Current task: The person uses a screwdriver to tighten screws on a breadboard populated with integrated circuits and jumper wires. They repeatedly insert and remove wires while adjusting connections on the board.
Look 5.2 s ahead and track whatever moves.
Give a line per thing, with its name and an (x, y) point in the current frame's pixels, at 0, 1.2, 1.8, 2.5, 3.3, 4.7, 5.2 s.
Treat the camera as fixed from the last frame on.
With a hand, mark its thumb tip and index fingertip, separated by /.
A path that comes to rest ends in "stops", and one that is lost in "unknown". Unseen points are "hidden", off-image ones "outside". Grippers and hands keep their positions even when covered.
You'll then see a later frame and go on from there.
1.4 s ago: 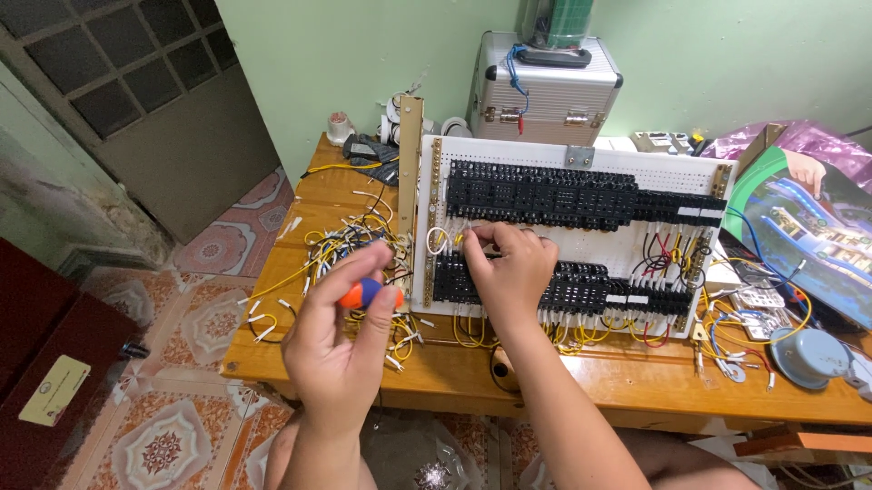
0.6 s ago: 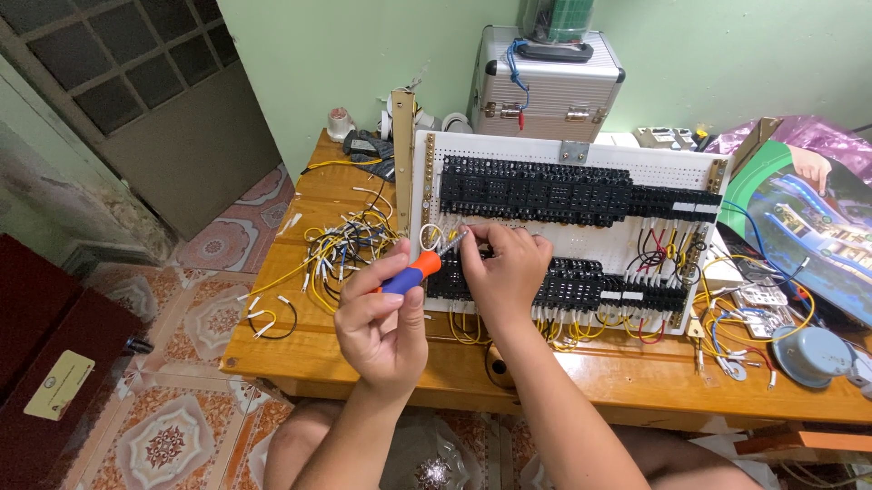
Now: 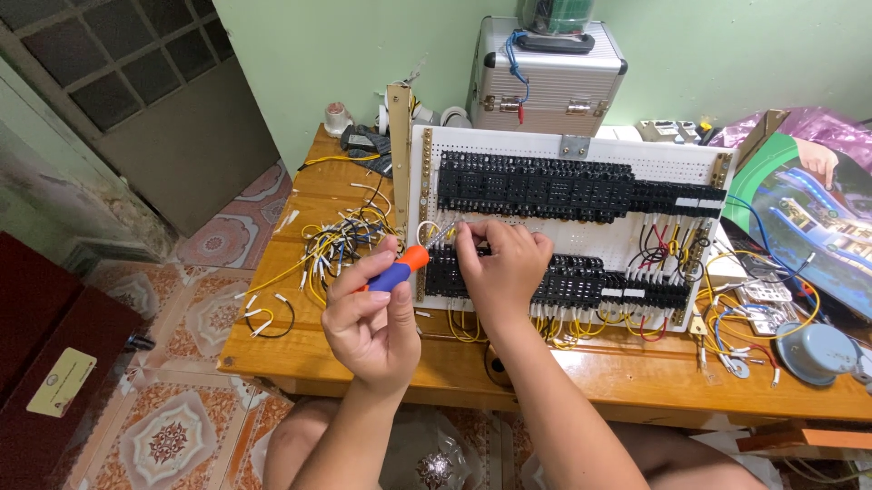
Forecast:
blue and orange screwdriver: (407, 263) (401, 265) (402, 265) (426, 241) (476, 230) (488, 231) (469, 221)
left hand: (404, 284)/(384, 296) (399, 285)/(379, 295) (397, 281)/(377, 292) (429, 251)/(414, 266) (465, 257)/(479, 238) (496, 238)/(491, 200) (481, 225)/(472, 157)

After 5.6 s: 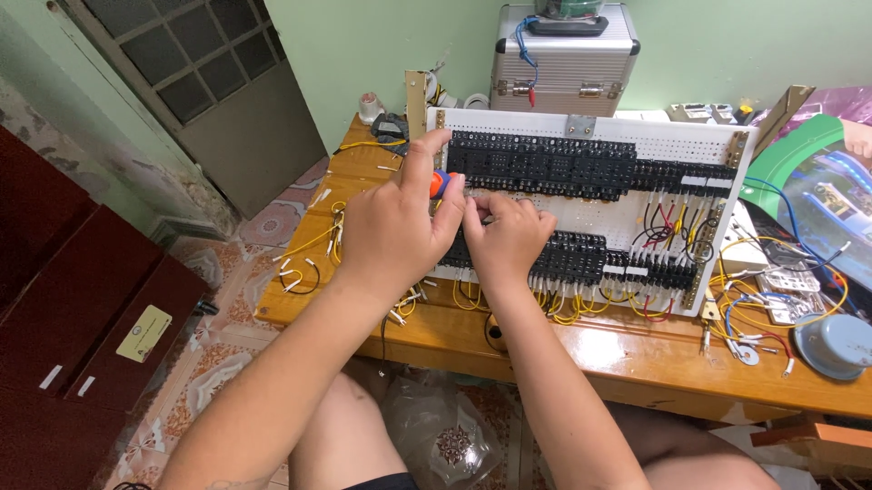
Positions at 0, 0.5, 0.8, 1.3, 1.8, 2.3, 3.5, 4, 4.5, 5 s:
blue and orange screwdriver: (440, 185) (446, 183) (438, 186) (434, 185) (439, 184) (461, 186) (471, 194) (460, 191) (449, 200) (467, 202)
left hand: (457, 184)/(448, 134) (463, 183)/(448, 132) (458, 179)/(446, 137) (453, 179)/(442, 136) (454, 182)/(440, 136) (462, 207)/(472, 140) (476, 203)/(497, 120) (461, 188)/(464, 127) (468, 209)/(507, 157) (480, 211)/(482, 129)

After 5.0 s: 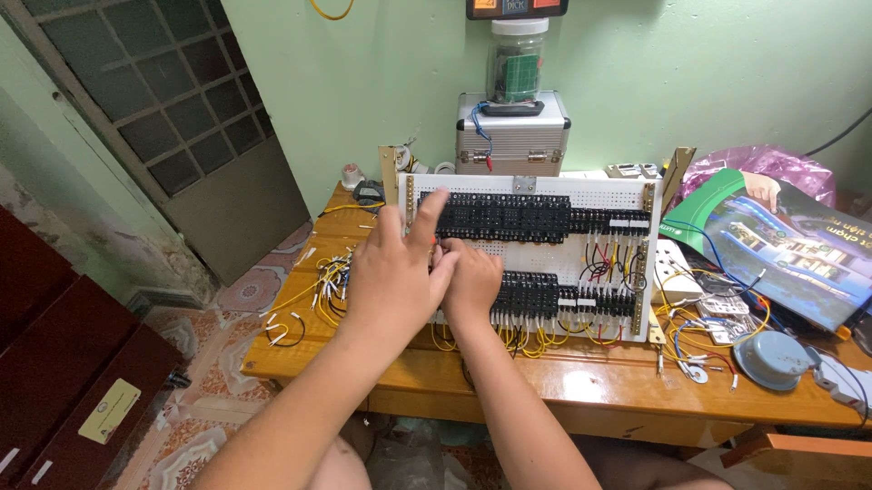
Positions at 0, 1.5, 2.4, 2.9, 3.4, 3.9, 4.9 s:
blue and orange screwdriver: (435, 245) (349, 276) (409, 292) (404, 269) (410, 274) (417, 300) (405, 299)
short black jumper wire: hidden (437, 257) (428, 247) (423, 238) (425, 245) (429, 263) (425, 270)
left hand: (446, 253)/(442, 187) (369, 261)/(371, 243) (431, 274)/(430, 278) (414, 252)/(415, 252) (423, 258)/(422, 258) (432, 295)/(431, 297) (417, 288)/(420, 289)
right hand: (438, 252)/(440, 251) (432, 266)/(436, 267) (424, 261)/(424, 250) (434, 248)/(434, 231) (432, 253)/(420, 236) (435, 253)/(428, 249) (430, 274)/(420, 243)

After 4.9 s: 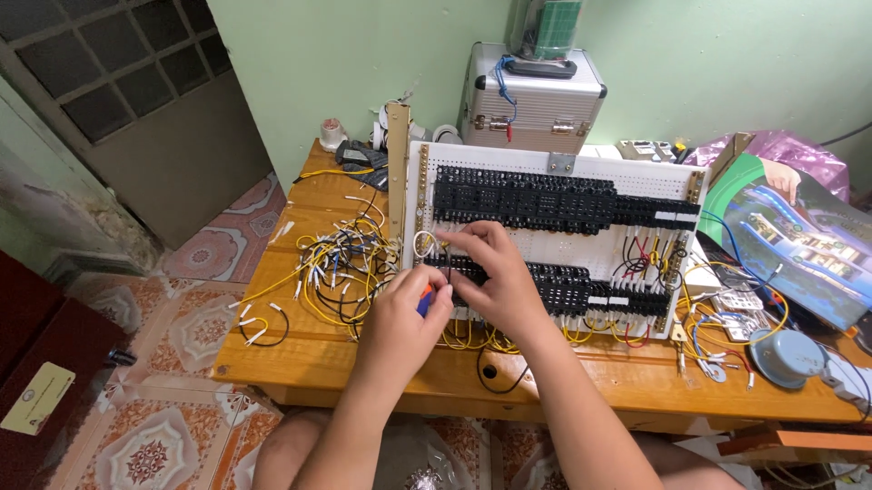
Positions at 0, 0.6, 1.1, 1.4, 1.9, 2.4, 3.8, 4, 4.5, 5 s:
blue and orange screwdriver: (425, 302) (434, 278) (434, 280) (432, 273) hidden hidden (436, 268) stops
short black jumper wire: (448, 265) (465, 250) (461, 237) (454, 230) (465, 242) (474, 239) (460, 233) stops
left hand: (441, 289)/(444, 290) (457, 265)/(461, 260) (445, 264)/(453, 255) (447, 256)/(452, 254) (444, 245)/(454, 233) (452, 253)/(457, 246) (449, 254)/(452, 251) (454, 251)/(450, 249) stops
right hand: (451, 270)/(442, 233) (465, 257)/(458, 244) (471, 243)/(458, 236) (457, 257)/(453, 243) (474, 256)/(470, 243) (487, 239)/(493, 216) (466, 238)/(461, 244) (468, 235)/(464, 237) (477, 239)/(469, 240) (474, 241)/(469, 242)

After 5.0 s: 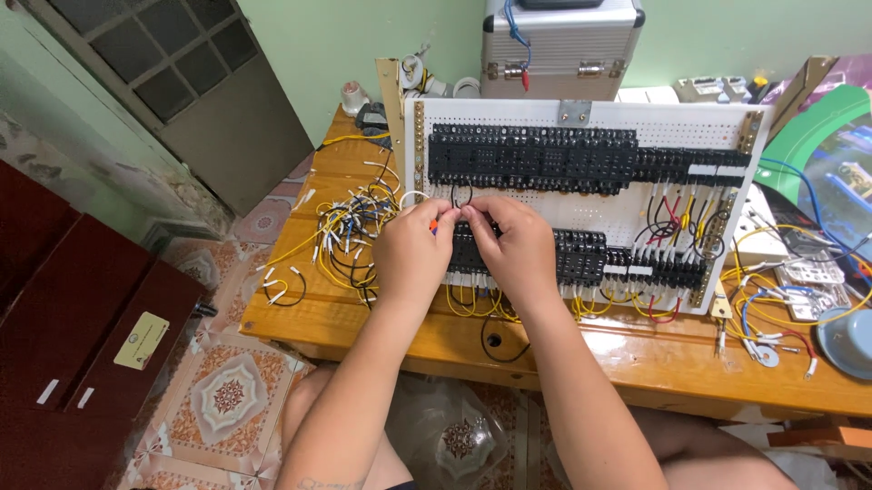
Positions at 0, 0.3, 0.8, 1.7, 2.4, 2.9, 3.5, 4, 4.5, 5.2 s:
blue and orange screwdriver: (433, 227) (434, 226) (414, 243) (358, 294) (403, 274) (432, 275) (425, 286) (429, 277) (433, 280) (425, 279)
left hand: (453, 211)/(450, 211) (453, 211)/(450, 212) (454, 223)/(454, 223) (380, 277)/(365, 229) (409, 283)/(396, 289) (443, 310)/(448, 316) (435, 315)/(445, 317) (425, 288)/(436, 255) (431, 301)/(431, 238) (431, 311)/(454, 271)
right hand: (469, 205)/(466, 207) (472, 206)/(468, 207) (465, 211)/(464, 207) (453, 213)/(455, 210) (457, 216)/(456, 213) (465, 214)/(461, 214) (456, 220)/(459, 222) (463, 221)/(457, 221) (466, 225)/(460, 221) (469, 230)/(461, 223)

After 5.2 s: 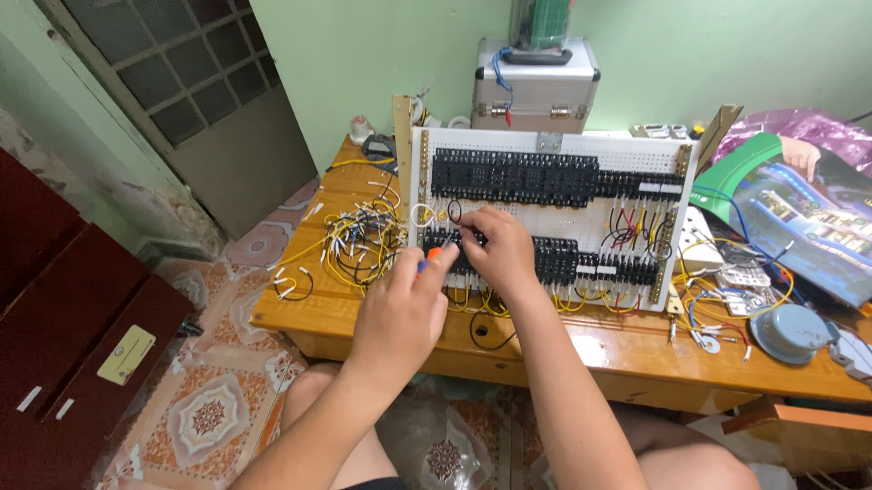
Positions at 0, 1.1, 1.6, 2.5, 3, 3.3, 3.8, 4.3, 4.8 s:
blue and orange screwdriver: (432, 256) (447, 256) (444, 255) (438, 252) (440, 265) (441, 274) (331, 266) (342, 264) (325, 251)
left hand: (436, 283)/(456, 249) (444, 276)/(446, 226) (441, 282)/(461, 243) (443, 276)/(458, 260) (442, 285)/(454, 264) (454, 296)/(456, 273) (352, 269)/(342, 249) (360, 268)/(352, 266) (347, 249)/(339, 241)
right hand: (464, 230)/(457, 224) (460, 230)/(457, 226) (457, 227)/(456, 228) (444, 220)/(454, 227) (441, 225)/(452, 228) (441, 225)/(452, 228) (447, 229)/(455, 228) stops

